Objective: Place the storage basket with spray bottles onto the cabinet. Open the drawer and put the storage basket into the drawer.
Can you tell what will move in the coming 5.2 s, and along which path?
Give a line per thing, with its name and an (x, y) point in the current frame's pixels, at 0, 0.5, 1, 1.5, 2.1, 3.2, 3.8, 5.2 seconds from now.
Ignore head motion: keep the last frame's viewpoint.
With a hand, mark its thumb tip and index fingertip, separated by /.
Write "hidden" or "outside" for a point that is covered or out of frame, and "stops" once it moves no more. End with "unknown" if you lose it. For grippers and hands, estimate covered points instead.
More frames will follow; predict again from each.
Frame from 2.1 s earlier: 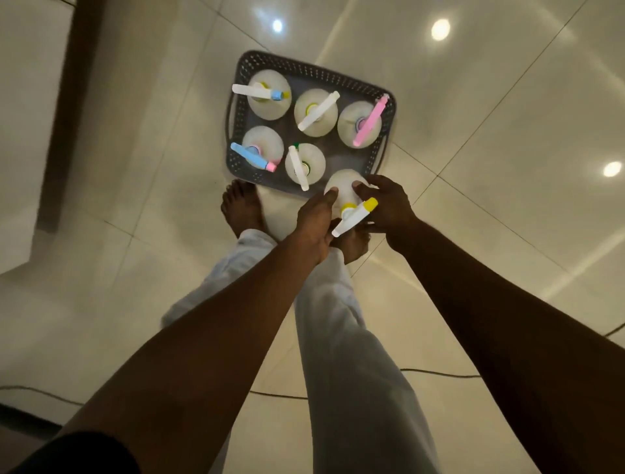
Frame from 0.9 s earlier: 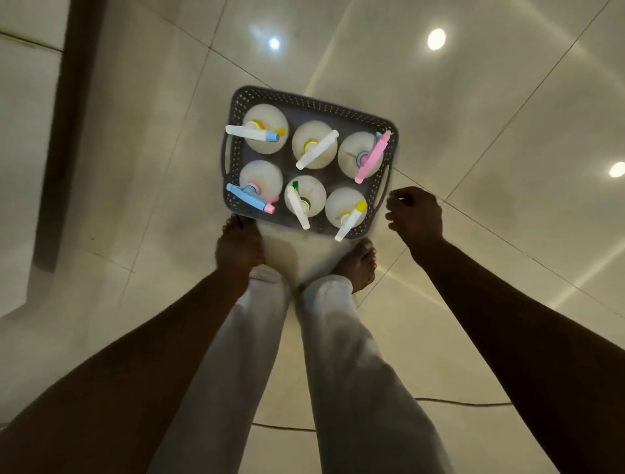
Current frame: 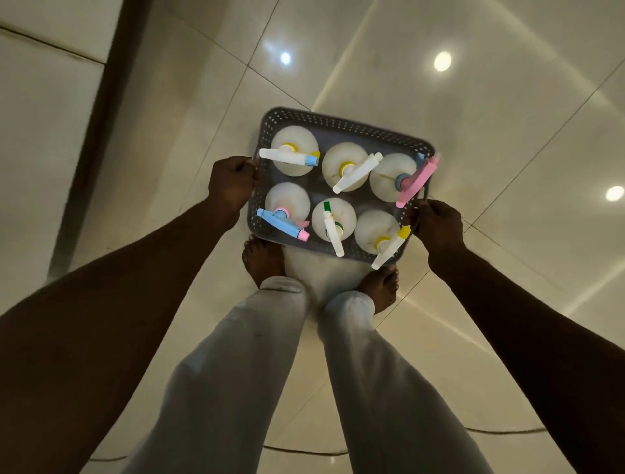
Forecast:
white spray bottle with yellow nozzle: (379, 235) (390, 266) hidden hidden hidden outside outside outside
gray perforated storage basket: (339, 189) (299, 203) hidden hidden hidden outside outside outside
white cabinet drawer: (41, 161) (41, 161) (41, 161) hidden hidden hidden hidden outside
left hand: (252, 164)/(261, 168) (152, 193)/(177, 189) outside unknown
right hand: (420, 208)/(409, 207) (459, 201)/(433, 210) unknown

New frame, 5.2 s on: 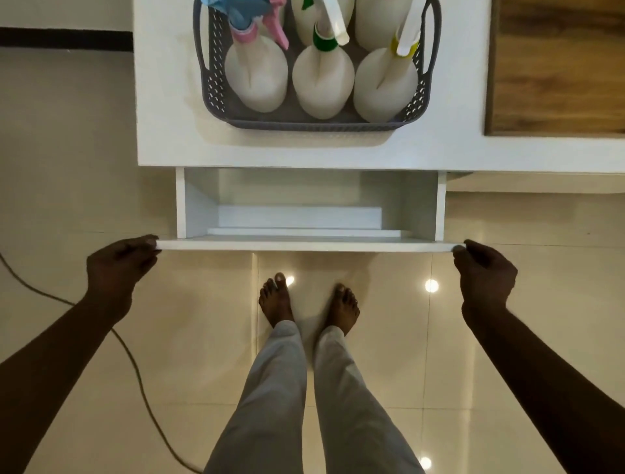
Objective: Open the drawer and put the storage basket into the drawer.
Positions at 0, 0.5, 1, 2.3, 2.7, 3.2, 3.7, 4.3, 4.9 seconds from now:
white spray bottle with yellow nozzle: (388, 78) (388, 78) (388, 78) (387, 149) (380, 268) (360, 292) (353, 266) stops
gray perforated storage basket: (317, 61) (317, 61) (317, 61) (313, 118) (307, 231) (308, 262) (311, 240) stops
white cabinet drawer: (310, 210) (310, 251) (307, 263) stops
left hand: (151, 250)/(150, 245) (153, 327)/(154, 317) (122, 261)/(118, 250) (186, 95)/(190, 87) (182, 222)/(190, 212) (216, 256)/(219, 248) (240, 239)/(243, 235) (238, 237)/(238, 232) (163, 338)/(159, 333)
right hand: (456, 248)/(466, 242) (452, 324)/(461, 318) (482, 265)/(483, 256) (438, 108)/(425, 108) (428, 228)/(417, 216) (396, 261)/(390, 252) (380, 245)/(378, 239) (377, 244)/(378, 238) (450, 339)/(449, 336)

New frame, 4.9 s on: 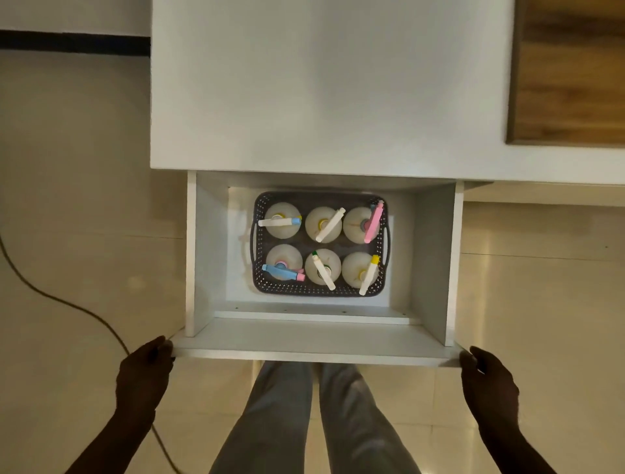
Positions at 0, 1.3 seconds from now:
white spray bottle with yellow nozzle: (361, 271) (364, 184)
gray perforated storage basket: (319, 244) (322, 186)
white cabinet drawer: (321, 269) (319, 206)
left hand: (168, 345)/(163, 340) (160, 209)/(165, 214)
right hand: (467, 355)/(465, 351) (471, 223)/(467, 229)

